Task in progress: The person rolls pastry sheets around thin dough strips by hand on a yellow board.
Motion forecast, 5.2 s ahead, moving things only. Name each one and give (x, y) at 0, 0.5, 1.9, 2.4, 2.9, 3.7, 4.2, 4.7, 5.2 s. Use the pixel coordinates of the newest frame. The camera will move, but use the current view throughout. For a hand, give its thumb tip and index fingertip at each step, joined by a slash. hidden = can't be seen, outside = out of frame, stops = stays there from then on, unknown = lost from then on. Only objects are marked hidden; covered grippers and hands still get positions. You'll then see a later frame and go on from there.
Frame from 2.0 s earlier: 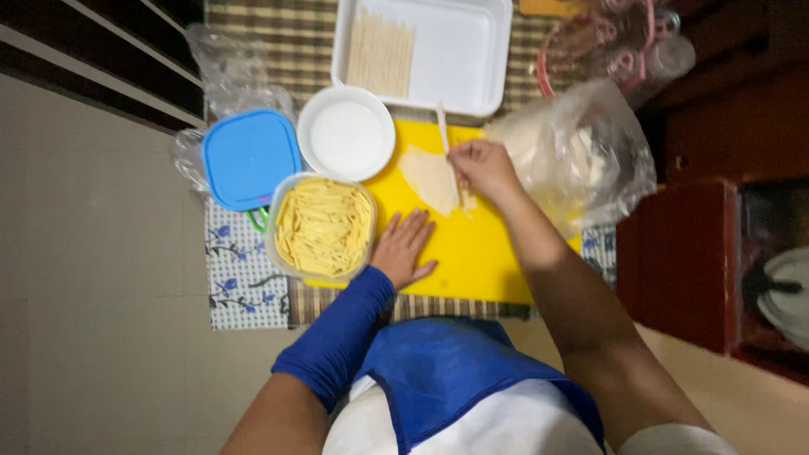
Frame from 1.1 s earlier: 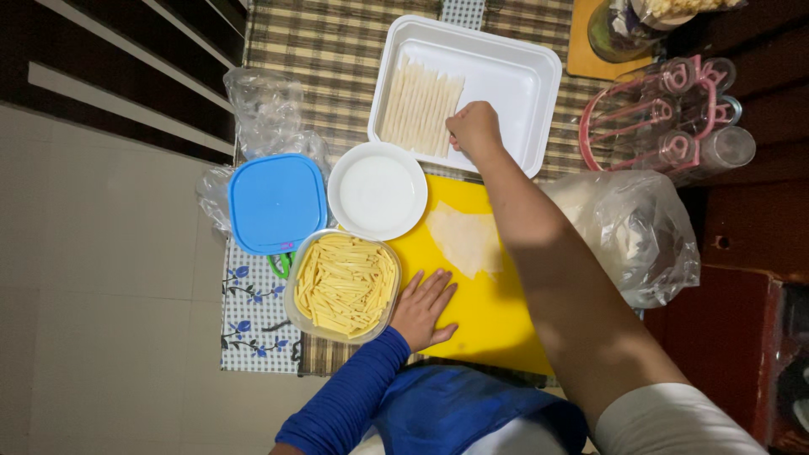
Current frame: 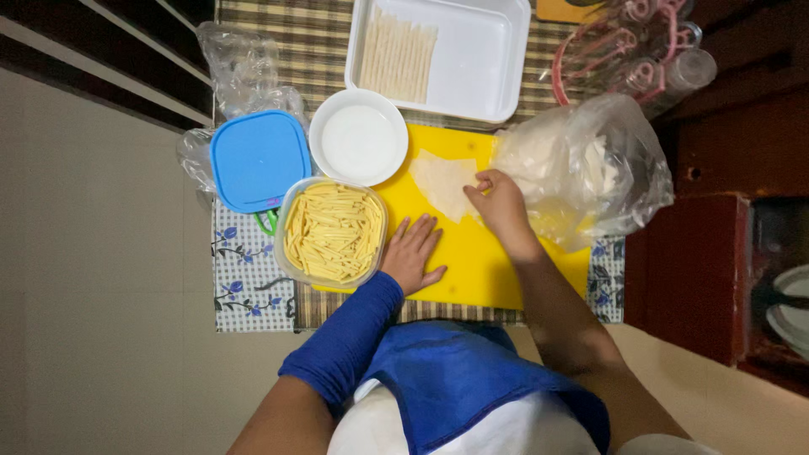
fan-shaped pastry sheet: (446, 183) (444, 188) (456, 242) (456, 242) (456, 242) (456, 242) (450, 240) (448, 240) (450, 249)
thin yellow dough strip: hidden hidden (542, 259) (542, 259) (544, 260) (465, 268) (456, 266) (451, 266) hidden
left hand: (442, 267)/(437, 230) (446, 265)/(443, 231) (417, 264)/(431, 240) (423, 268)/(432, 252) (428, 266)/(428, 245) (427, 270)/(428, 252) (446, 273)/(445, 268) (448, 273)/(447, 264) (444, 277)/(441, 274)
right hand: (467, 189)/(479, 178) (463, 188)/(470, 184) (545, 269)/(559, 256) (547, 268)/(556, 261) (556, 265)/(559, 262) (473, 271)/(474, 267) (464, 271)/(466, 264) (457, 271)/(461, 265) (457, 282)/(461, 277)

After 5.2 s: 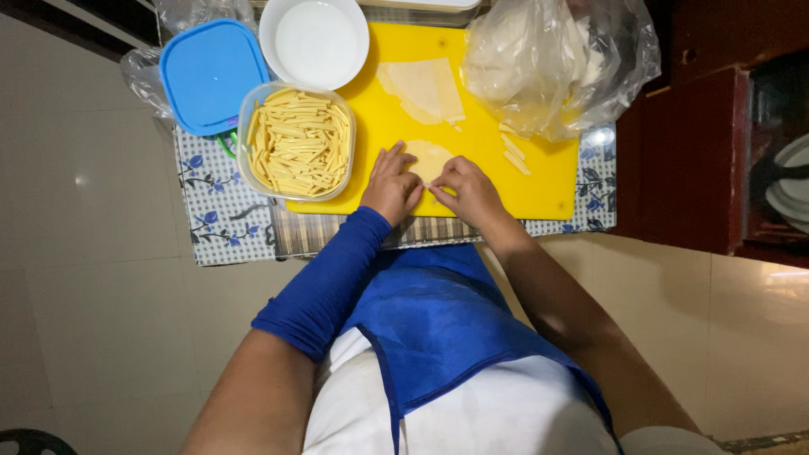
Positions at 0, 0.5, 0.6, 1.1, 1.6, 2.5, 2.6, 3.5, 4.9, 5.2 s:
left hand: (420, 189)/(416, 186) (420, 193)/(422, 187) (421, 193)/(422, 187) (423, 192)/(422, 189) (421, 190)/(421, 185) (426, 204)/(429, 171) (427, 201)/(428, 165) (428, 185)/(425, 146) (419, 204)/(417, 171) (417, 203)/(414, 171)
right hand: (432, 191)/(436, 186) (433, 191)/(437, 186) (431, 190)/(437, 183) (431, 195)/(434, 188) (433, 195)/(437, 187) (427, 216)/(439, 176) (426, 213)/(439, 171) (430, 173)/(432, 167) (324, 78)/(331, 44) (334, 87)/(333, 63)

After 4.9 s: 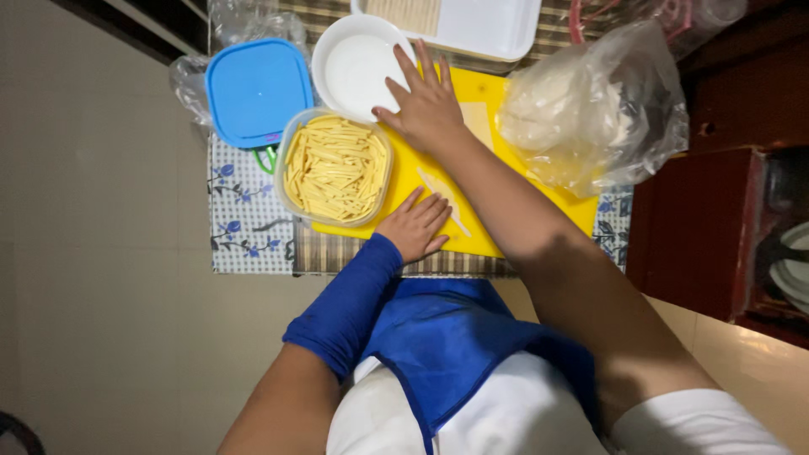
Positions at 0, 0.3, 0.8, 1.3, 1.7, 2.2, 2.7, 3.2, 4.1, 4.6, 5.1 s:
fan-shaped pastry sheet: (442, 200) (442, 200) (441, 196) (441, 196) (441, 195) (452, 193) (466, 183) (458, 173) outside outside outside
left hand: (445, 237)/(447, 206) (443, 236)/(445, 205) (444, 237)/(446, 207) (446, 234)/(449, 209) (446, 235)/(452, 208) (460, 236)/(469, 192) (481, 222)/(498, 171) (447, 212)/(448, 168) (438, 215)/(435, 176) stops
right hand: (376, 110)/(387, 78) (386, 120)/(387, 96) (448, 239)/(445, 194) (450, 232)/(448, 186) (446, 228)/(444, 174) (484, 244)/(499, 199) (504, 251)/(517, 224) (471, 192)/(480, 185) outside outside outside

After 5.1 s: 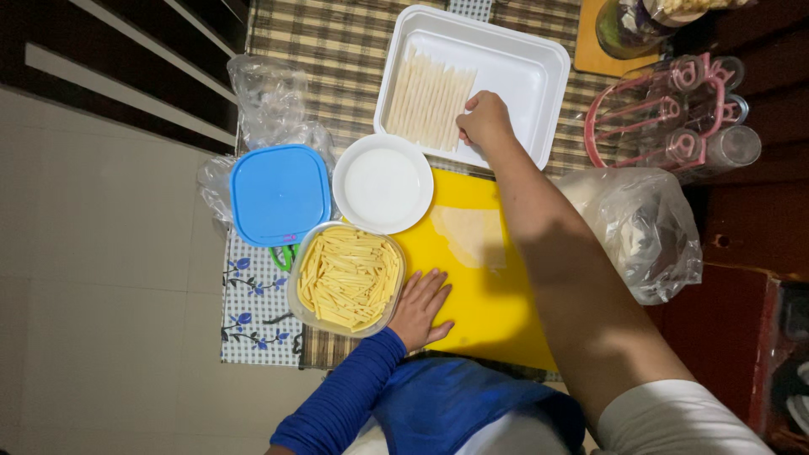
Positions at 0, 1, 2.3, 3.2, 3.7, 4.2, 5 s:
wide fan-shaped pastry sheet: (470, 234) (470, 234) (541, 269) (527, 332) (519, 332) (500, 343) (500, 343)
left hand: (450, 323)/(448, 286) (452, 324)/(448, 288) (465, 254)/(452, 236) (473, 304)/(482, 299) (472, 347)/(484, 323) (459, 338)/(473, 315) (452, 335)/(460, 306)
right hand: (461, 122)/(469, 109) (473, 120)/(478, 91) (558, 255)/(571, 237) (543, 334)/(541, 314) (594, 326)/(601, 319) (573, 321)/(583, 312) (571, 331)/(577, 330)

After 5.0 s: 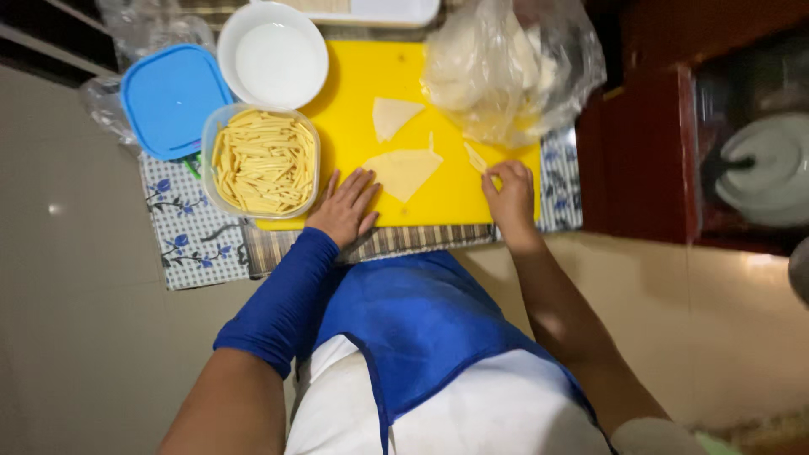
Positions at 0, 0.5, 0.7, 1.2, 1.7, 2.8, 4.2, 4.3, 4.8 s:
wide fan-shaped pastry sheet: (403, 171) (403, 171) (403, 171) (361, 182) (358, 184) (357, 186) (352, 187) (353, 185) (360, 181)
thin yellow dough strip: (484, 172) (393, 199) (382, 203) hidden hidden hidden hidden hidden hidden
left hand: (375, 214)/(376, 183) (343, 211)/(334, 189) (350, 217)/(346, 201) (370, 213)/(370, 204) (370, 209)/(366, 204) (368, 210)/(366, 206) (393, 246)/(376, 203) (395, 247)/(376, 200) (403, 231)/(379, 177)
right hand: (486, 179)/(492, 176) (406, 201)/(407, 194) (390, 207)/(391, 201) (383, 215)/(382, 204) (380, 214)/(379, 201) (374, 212)/(376, 204) (400, 197)/(398, 181) (414, 190)/(412, 175) (418, 189)/(417, 175)

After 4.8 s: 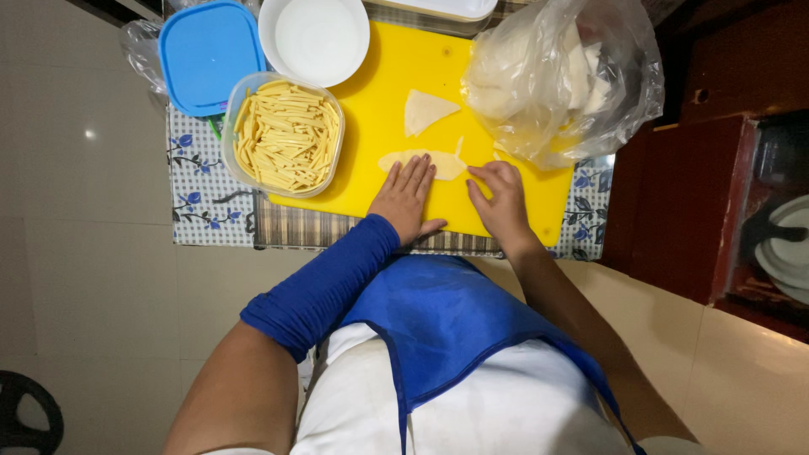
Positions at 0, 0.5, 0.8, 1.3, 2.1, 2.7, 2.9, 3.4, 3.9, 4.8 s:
wide fan-shaped pastry sheet: (423, 166) (416, 164) (407, 175) (413, 183) (415, 178) (416, 178) (411, 174) (416, 177) (413, 177) (433, 160)
left hand: (444, 223)/(429, 166) (436, 219)/(423, 162) (407, 220)/(410, 191) (412, 222)/(414, 183) (419, 218)/(415, 182) (417, 214)/(416, 182) (417, 212)/(415, 183) (416, 210)/(416, 183) (416, 212)/(416, 183) (455, 203)/(453, 144)
right hand: (470, 184)/(471, 170) (429, 183)/(429, 175) (416, 198)/(419, 193) (470, 181)/(471, 173) (351, 110)/(356, 69) (378, 142)/(371, 100) (421, 204)/(410, 162) (453, 245)/(444, 200) (423, 223)/(420, 172) (490, 210)/(500, 175)

